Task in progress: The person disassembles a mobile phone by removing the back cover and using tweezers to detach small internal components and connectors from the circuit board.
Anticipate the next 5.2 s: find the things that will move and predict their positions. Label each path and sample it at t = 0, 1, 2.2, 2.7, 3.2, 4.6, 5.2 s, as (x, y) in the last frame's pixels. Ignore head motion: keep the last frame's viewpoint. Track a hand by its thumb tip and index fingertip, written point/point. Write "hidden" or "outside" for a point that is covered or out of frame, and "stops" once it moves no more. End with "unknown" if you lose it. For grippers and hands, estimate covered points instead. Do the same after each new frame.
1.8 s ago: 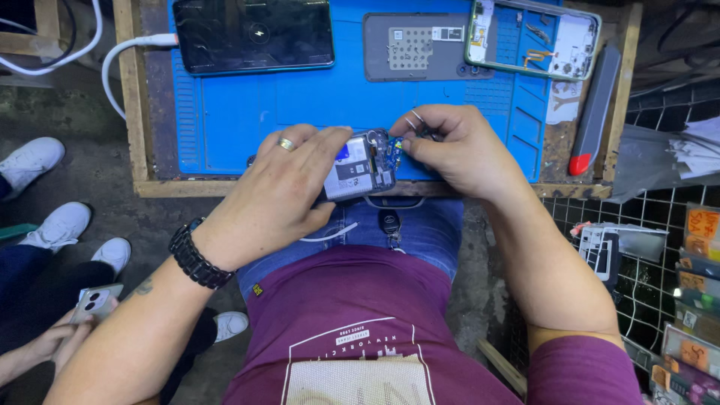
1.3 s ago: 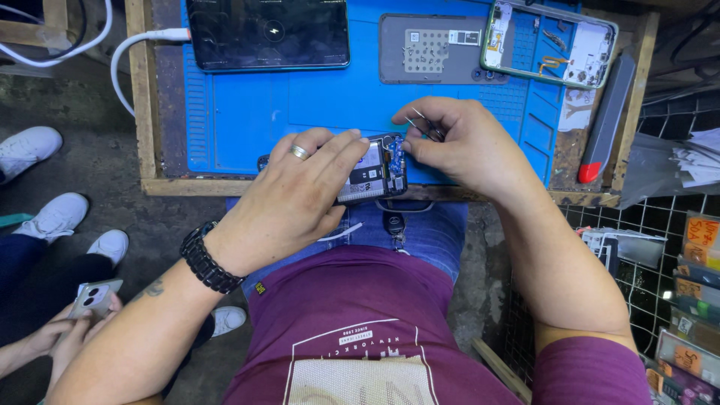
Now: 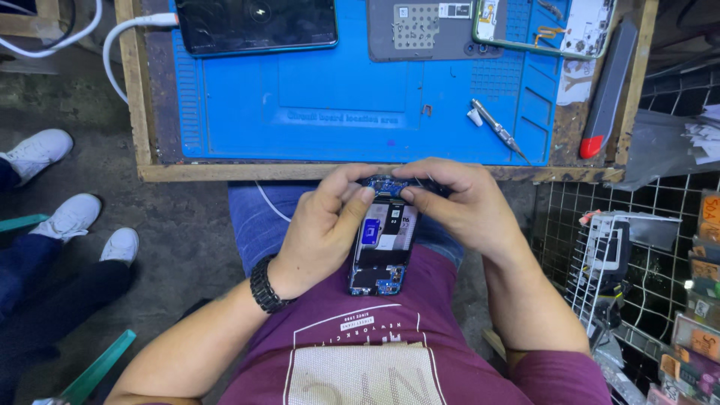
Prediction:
opened phone body with exposed battery: (382, 239) (386, 238) (345, 159) (349, 159) (344, 159) (356, 150) (352, 152)
black metal tweezers: (432, 186) hidden (403, 114) (403, 109) (405, 111) (491, 124) (456, 120)
small blue circuit board: (386, 186) (387, 189) (377, 101) (376, 95) (379, 100) (381, 105) (380, 123)
left hand: (371, 194)/(379, 171) (377, 220)/(383, 173) (355, 114)/(372, 80) (353, 116)/(371, 74) (359, 98)/(373, 80) (365, 106)/(372, 93) (365, 115)/(372, 106)
right hand: (407, 194)/(398, 176) (408, 198)/(407, 182) (389, 118)/(389, 98) (391, 115)/(395, 106) (389, 116)/(396, 96) (468, 114)/(473, 99) (440, 115)/(441, 107)

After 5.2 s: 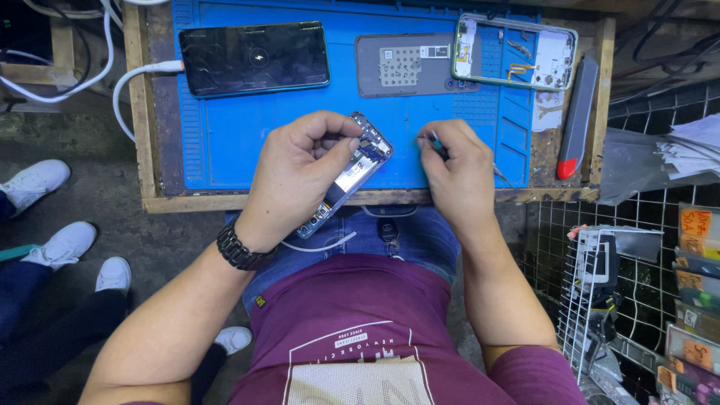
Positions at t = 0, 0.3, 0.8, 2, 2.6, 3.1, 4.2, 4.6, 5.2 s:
opened phone body with exposed battery: (344, 177) (330, 167) stops
black metal tweezers: (439, 145) (451, 151) (439, 152) (439, 171) (437, 170) (437, 170) (430, 176) (440, 167) (429, 159)
small blue circuit board: (369, 150) (387, 169) (396, 171) (395, 177) (395, 182) stops
left hand: (355, 143)/(362, 135) (376, 158)/(384, 149) (381, 162)/(389, 153) (378, 168)/(388, 157) (382, 172)/(389, 161) (385, 171)/(389, 161) (384, 169)/(384, 156) (379, 167)/(384, 156) (385, 171)/(385, 161)
right hand: (424, 141)/(424, 134) (422, 145)/(422, 142) (410, 151)/(410, 152) (408, 171)/(404, 161) (406, 175)/(400, 166) (408, 174)/(402, 165) (402, 181)/(396, 165) (416, 166)/(411, 157) (415, 163)/(406, 165)

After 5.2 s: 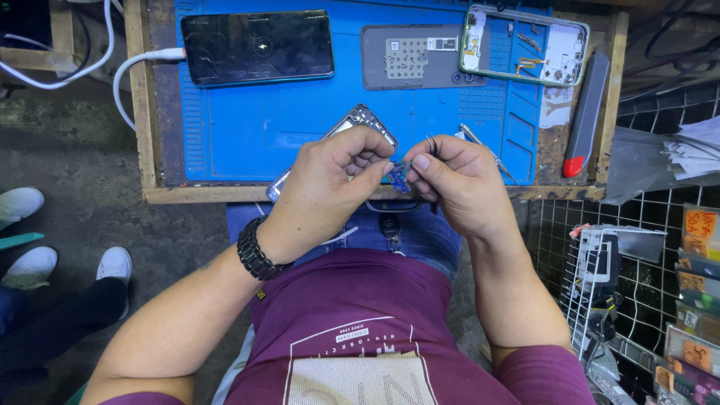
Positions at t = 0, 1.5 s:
right hand: (420, 156)/(411, 158) (406, 167)/(405, 159)

